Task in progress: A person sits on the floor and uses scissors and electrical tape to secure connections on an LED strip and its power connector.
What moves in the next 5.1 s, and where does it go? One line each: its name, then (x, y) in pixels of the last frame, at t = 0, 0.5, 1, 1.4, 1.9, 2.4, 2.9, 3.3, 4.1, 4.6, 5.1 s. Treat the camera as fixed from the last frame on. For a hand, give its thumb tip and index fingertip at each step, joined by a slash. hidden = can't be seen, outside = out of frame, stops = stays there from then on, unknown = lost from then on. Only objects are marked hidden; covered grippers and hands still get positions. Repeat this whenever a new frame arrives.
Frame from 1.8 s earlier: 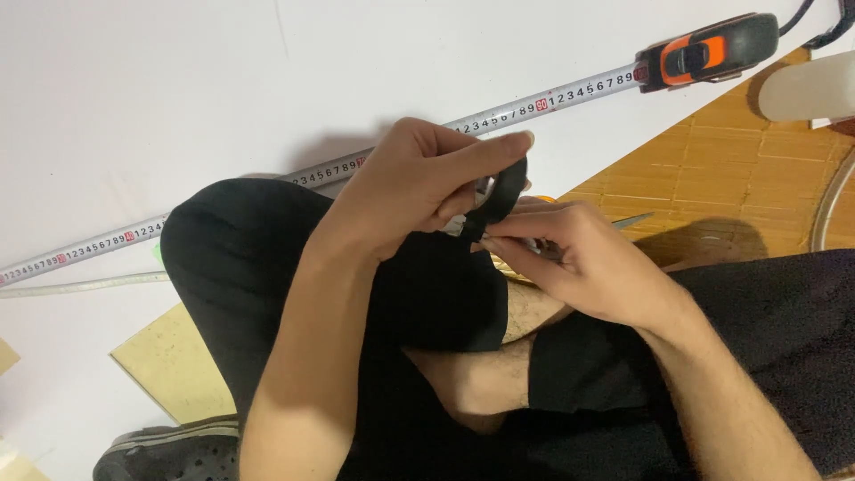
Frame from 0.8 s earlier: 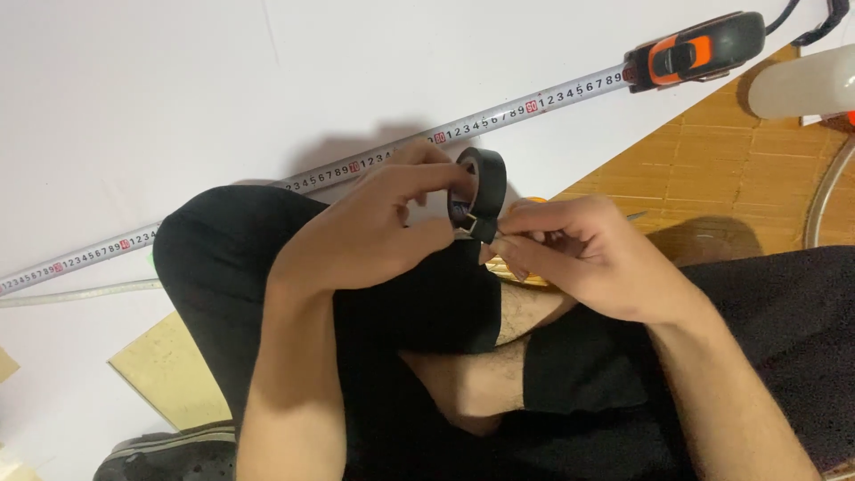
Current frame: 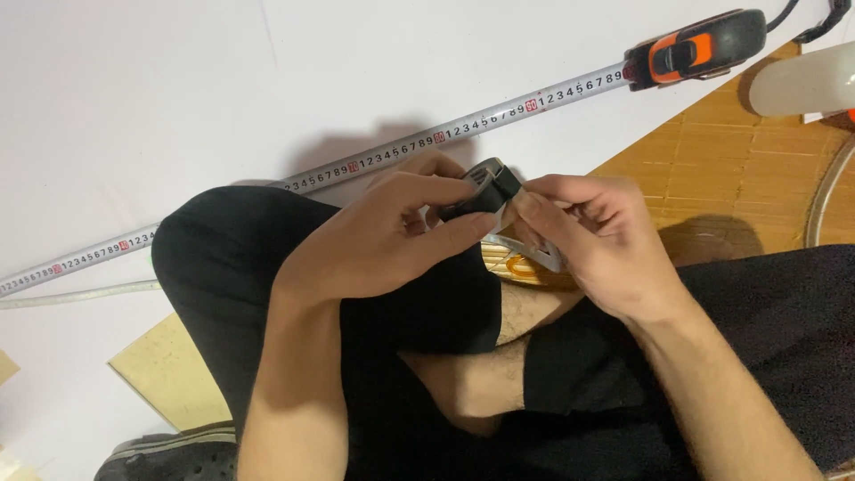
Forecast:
black electrical tape roll: (478, 188) (477, 190) (475, 194) (476, 200) (477, 202) (472, 201) (477, 189) (475, 176) (465, 175) (460, 190) (464, 183)
white LED strip with pin connector: (512, 191) (507, 177) (506, 173) (507, 172) (505, 172) (497, 172) (491, 195) (488, 202) (454, 225) (450, 234) (468, 231)
left hand: (487, 229)/(492, 222) (483, 221)/(473, 236) (481, 224)/(476, 236) (483, 234)/(473, 248) (483, 233)/(468, 243) (482, 252)/(479, 252) (487, 236)/(493, 234) (484, 206)/(481, 232) (474, 169)/(474, 206) (479, 155)/(473, 193) (467, 136)/(461, 164)
right hand: (522, 209)/(501, 208) (517, 192)/(494, 203) (515, 190)/(492, 191) (516, 190)/(496, 190) (514, 191)/(506, 180) (502, 197)/(493, 175) (485, 223)/(478, 210) (484, 227)/(489, 237) (471, 252)/(459, 241) (466, 251)/(460, 244) (479, 249)/(466, 242)

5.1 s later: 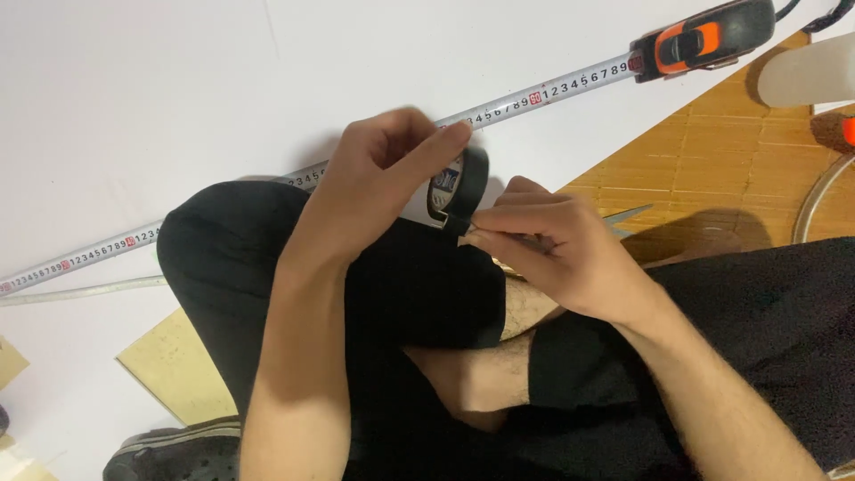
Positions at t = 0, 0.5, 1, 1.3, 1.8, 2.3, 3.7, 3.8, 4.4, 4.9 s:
black electrical tape roll: (458, 183) (477, 174) (475, 181) (470, 187) (459, 190) (478, 191) (552, 123) (551, 124) (548, 139) (555, 147)
white LED strip with pin connector: (464, 231) (482, 221) (485, 210) (493, 194) (493, 186) (509, 158) (560, 143) (577, 135) (588, 145) (599, 166)
orange-handled scissors: (609, 223) (609, 223) (609, 223) (609, 223) (609, 223) (609, 223) (609, 223) (609, 223) (575, 221) (562, 211)
left hand: (461, 136)/(456, 164) (476, 148)/(495, 145) (472, 147)/(491, 159) (471, 146)/(489, 166) (450, 148)/(448, 174) (462, 160)/(473, 173) (483, 129)/(499, 139) (482, 163)/(490, 167) (545, 215)/(545, 201) (525, 215)/(518, 211)
right hand: (474, 249)/(462, 241) (486, 236)/(468, 228) (490, 229)/(480, 212) (504, 216)/(488, 195) (499, 206)/(496, 186) (517, 177)/(510, 145) (570, 158)/(558, 138) (584, 152)/(570, 136) (588, 162)/(581, 156) (580, 176)/(583, 165)

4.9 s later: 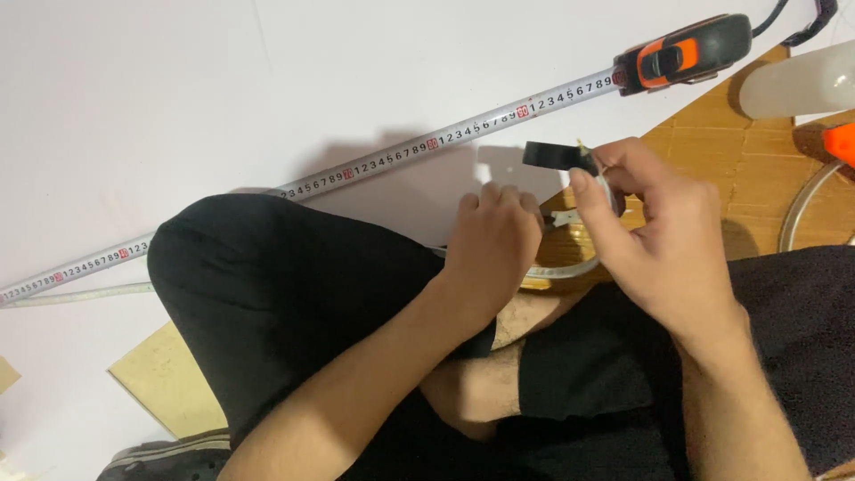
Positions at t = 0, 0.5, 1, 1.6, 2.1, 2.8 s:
black electrical tape roll: (553, 155) (557, 128) (476, 197) (445, 268) (439, 258) (438, 233)
white LED strip with pin connector: (597, 174) (612, 155) (550, 200) (498, 236) (497, 219) (496, 205)
orange-handled scissors: (561, 218) (478, 206) (357, 222) (325, 212) (331, 213) (342, 210)
left hand: (523, 221)/(516, 217) (468, 234)/(442, 230) (402, 289)/(412, 261) (455, 305)/(421, 251) (455, 288)/(420, 243) (449, 269)/(410, 234)
right hand: (579, 183)/(581, 173) (597, 171)/(578, 161) (553, 219)/(539, 238) (510, 244)/(496, 270) (506, 234)/(491, 231) (501, 224)/(479, 222)

